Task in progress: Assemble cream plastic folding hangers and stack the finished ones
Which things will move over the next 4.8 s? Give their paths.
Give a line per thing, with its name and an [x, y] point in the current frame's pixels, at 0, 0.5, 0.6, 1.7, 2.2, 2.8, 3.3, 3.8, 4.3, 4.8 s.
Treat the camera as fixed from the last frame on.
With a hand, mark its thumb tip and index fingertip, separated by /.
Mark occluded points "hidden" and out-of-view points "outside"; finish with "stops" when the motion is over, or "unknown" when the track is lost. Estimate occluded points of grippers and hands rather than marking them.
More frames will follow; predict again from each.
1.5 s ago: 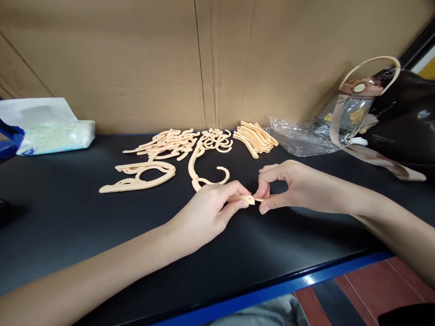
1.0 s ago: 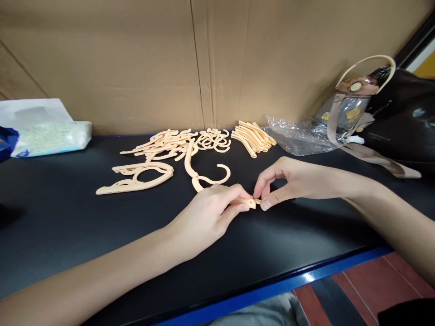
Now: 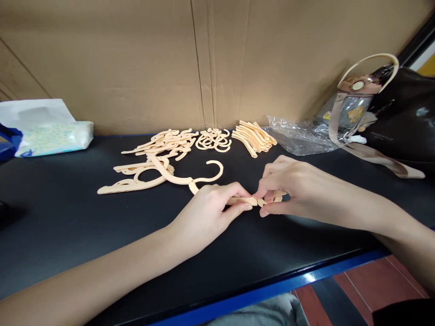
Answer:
cream folding hanger: [195, 187] [216, 195] [220, 195] [240, 209] [227, 210] [224, 209] [226, 208] [237, 211] [237, 208] [151, 158]
cream hanger end piece: [271, 197] [286, 187] [284, 179] [238, 186] [214, 192] hidden hidden hidden hidden hidden
left hand: [250, 204]/[252, 206] [250, 214]/[251, 201] [248, 213]/[250, 199] [210, 223]/[228, 180] [214, 228]/[223, 180] [217, 227]/[232, 189] [217, 221]/[238, 186] [224, 224]/[245, 190] [223, 216]/[240, 182] [143, 171]/[147, 145]
right hand: [259, 213]/[263, 208] [279, 197]/[280, 201] [281, 194]/[284, 200] [255, 181]/[245, 177] [246, 242]/[223, 197] [240, 246]/[219, 216] [231, 217]/[237, 194] [227, 214]/[228, 214] [227, 214]/[226, 207] [241, 176]/[233, 170]

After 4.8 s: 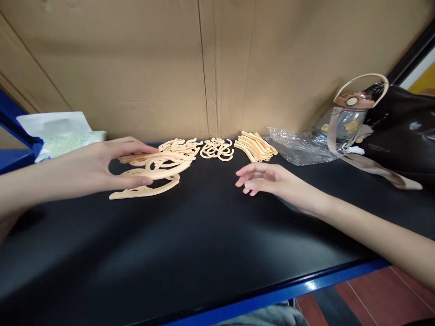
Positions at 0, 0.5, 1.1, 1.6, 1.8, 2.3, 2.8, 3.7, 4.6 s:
cream folding hanger: [160, 166] [148, 179] stops
left hand: [154, 178]/[158, 154] [141, 189]/[142, 164] [144, 190]/[149, 166] [137, 192]/[150, 162] [136, 191]/[150, 163] [136, 190]/[151, 161] [156, 152]/[154, 145] [148, 154]/[147, 154] [131, 145]/[131, 151]
right hand: [244, 184]/[236, 178] [242, 198]/[236, 193] [247, 200]/[235, 194] [247, 202]/[235, 195] [248, 202]/[235, 195] [247, 202]/[235, 195] [246, 202]/[234, 195] stops

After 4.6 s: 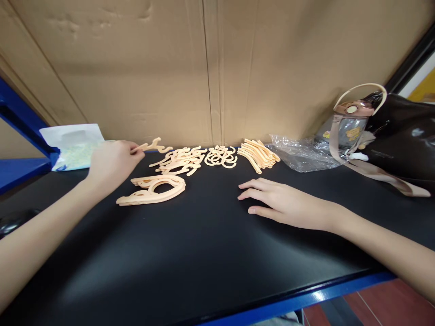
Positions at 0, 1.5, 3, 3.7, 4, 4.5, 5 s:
cream notched hanger end piece: [150, 147] [235, 208] [235, 203] [230, 205] [230, 211] stops
cream notched hanger end piece: [152, 147] [228, 222] [227, 222] [226, 227] [228, 234] stops
left hand: [142, 154]/[141, 159] [224, 206]/[211, 219] [222, 205]/[210, 220] [221, 210]/[210, 222] [226, 217]/[214, 221] [223, 215]/[215, 220] [225, 202]/[220, 186]
right hand: [251, 212]/[240, 202] [259, 213]/[251, 216] [255, 198]/[251, 205] [222, 156]/[226, 159] [222, 154]/[223, 154] [239, 161]/[243, 164] [230, 218]/[239, 217]

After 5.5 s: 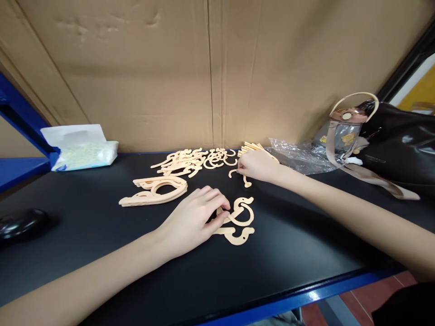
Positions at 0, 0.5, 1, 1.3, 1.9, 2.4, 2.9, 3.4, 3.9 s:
cream hanger hook: [245, 220] [245, 220] [245, 220] [245, 220] [245, 220] [245, 220] [245, 220] [245, 220] [250, 227]
cream hanger hook: [240, 174] [224, 133] [225, 147] [228, 143] [230, 148] [232, 153] stops
pair of curved cream hanger arms: hidden hidden hidden hidden hidden hidden [259, 151] [256, 149] [235, 154]
left hand: [227, 212]/[228, 213] [227, 211]/[228, 214] [227, 212]/[228, 214] [228, 212]/[227, 214] [227, 212]/[228, 214] [226, 211]/[227, 214] [226, 210]/[228, 214] [226, 210]/[228, 213] [233, 219]/[235, 222]
right hand: [239, 170]/[244, 173] [228, 133]/[229, 136] [226, 146]/[225, 151] [227, 147]/[228, 152] [224, 156]/[220, 158] [260, 144]/[266, 146] [255, 153]/[259, 153] [255, 154]/[258, 156] [242, 160]/[248, 162]

